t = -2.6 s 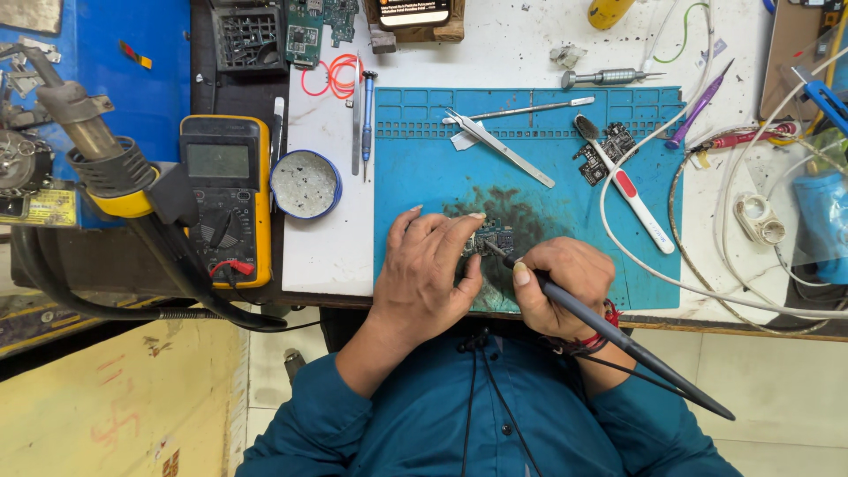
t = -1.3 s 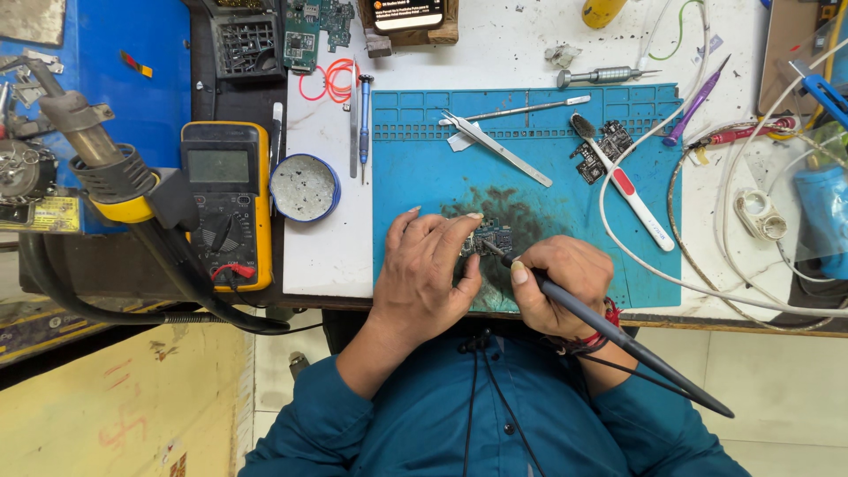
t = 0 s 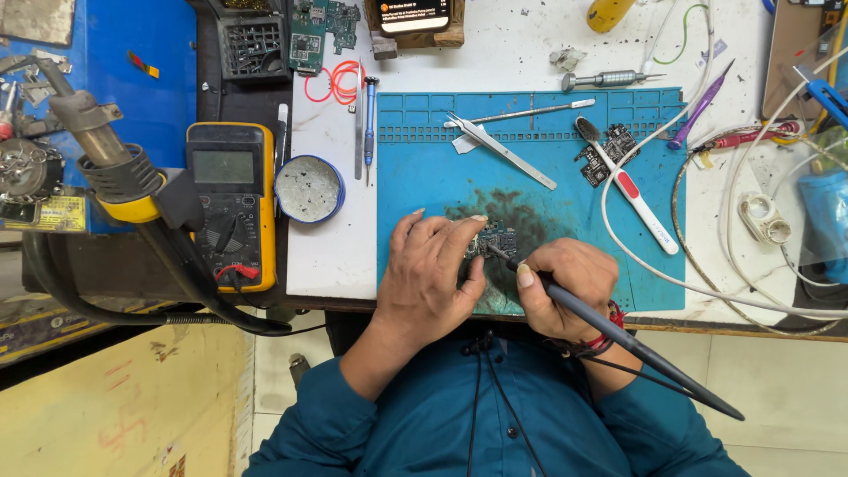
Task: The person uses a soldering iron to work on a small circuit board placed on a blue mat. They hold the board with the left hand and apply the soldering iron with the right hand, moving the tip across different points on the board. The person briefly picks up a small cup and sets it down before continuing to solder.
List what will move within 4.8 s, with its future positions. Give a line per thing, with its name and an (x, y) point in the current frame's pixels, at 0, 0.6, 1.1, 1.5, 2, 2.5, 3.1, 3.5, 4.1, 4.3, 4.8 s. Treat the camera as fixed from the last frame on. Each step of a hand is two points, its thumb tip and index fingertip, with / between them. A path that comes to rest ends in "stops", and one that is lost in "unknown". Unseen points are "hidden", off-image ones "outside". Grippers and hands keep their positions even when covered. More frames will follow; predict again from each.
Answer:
dark gray soldering iron: (583, 311) (583, 313) (582, 313) (582, 313) (582, 312) (596, 314) (603, 267) (616, 275) (591, 306) stops
left hand: (480, 263)/(480, 216) (479, 263)/(481, 216) (479, 262)/(479, 217) (479, 262)/(479, 217) (479, 263)/(479, 218) (477, 262)/(478, 216) (505, 265)/(501, 208) (504, 268)/(501, 211) (497, 275)/(492, 215) stops
right hand: (521, 263)/(530, 268) (519, 264)/(531, 269) (520, 265)/(530, 270) (520, 266)/(531, 270) (521, 268)/(531, 270) (538, 262)/(545, 258) (567, 241)/(585, 219) (587, 250)/(589, 236) (530, 263)/(540, 270) stops

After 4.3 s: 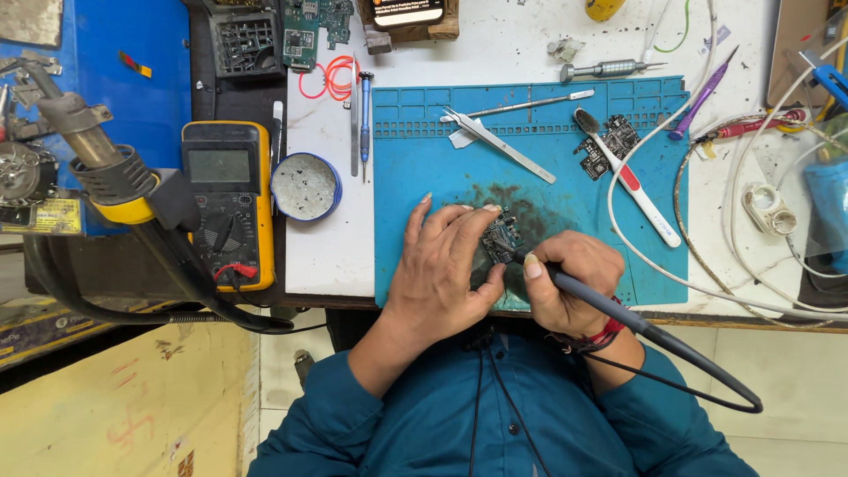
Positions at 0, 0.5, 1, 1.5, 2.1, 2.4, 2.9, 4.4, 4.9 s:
dark gray soldering iron: (595, 298) (595, 299) (594, 298) (594, 298) (593, 301) (593, 300) (593, 300) (545, 259) (545, 261)
small green circuit board: (500, 238) (501, 238) (500, 238) (501, 238) (500, 239) (500, 239) (501, 238) (484, 227) (484, 227)

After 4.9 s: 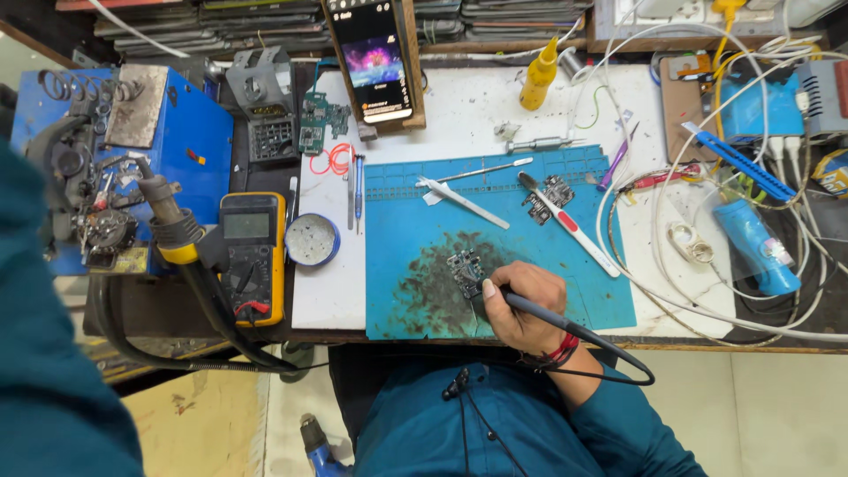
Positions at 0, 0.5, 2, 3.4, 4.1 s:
dark gray soldering iron: (537, 310) (552, 308) (577, 329) (576, 340) (570, 340)
right hand: (487, 281)/(494, 286) (491, 277)/(500, 283) (515, 293)/(525, 301) (517, 300)/(528, 306) (511, 300)/(522, 306)

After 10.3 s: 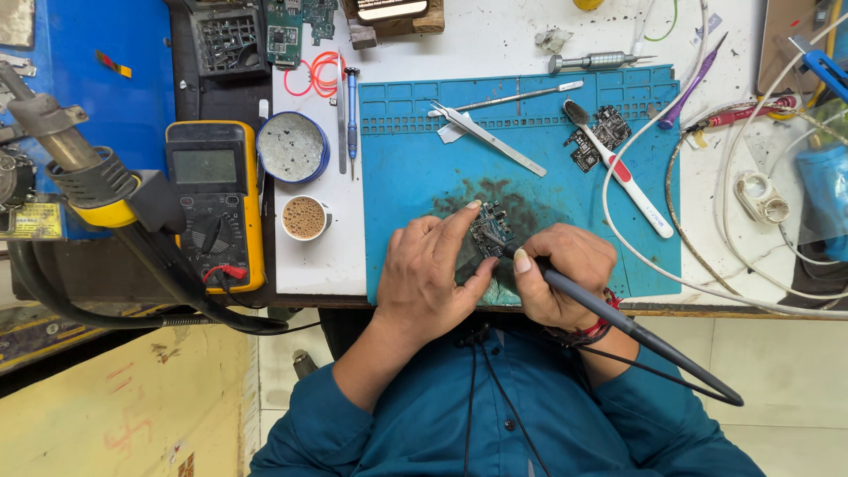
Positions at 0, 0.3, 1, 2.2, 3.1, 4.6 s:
dark gray soldering iron: (582, 295) (582, 295) (580, 297) (580, 298) (578, 298) (602, 276)
left hand: (491, 265)/(474, 202) (490, 266)/(475, 201) (489, 265)/(474, 201) (490, 266)/(475, 201) (489, 266)/(474, 202) (473, 245)/(468, 197)
right hand: (518, 251)/(530, 255) (518, 250)/(530, 254) (516, 251)/(528, 255) (516, 251)/(527, 256) (514, 252)/(526, 256) (561, 245)/(570, 223)

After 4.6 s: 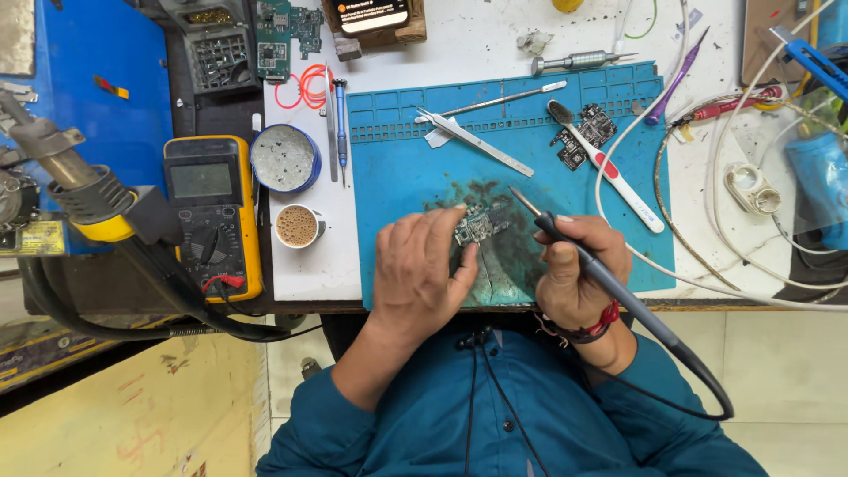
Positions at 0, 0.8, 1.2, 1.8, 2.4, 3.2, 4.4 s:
dark gray soldering iron: (600, 274) (581, 298) stops
right hand: (558, 245)/(566, 223) (517, 256)/(527, 258) stops

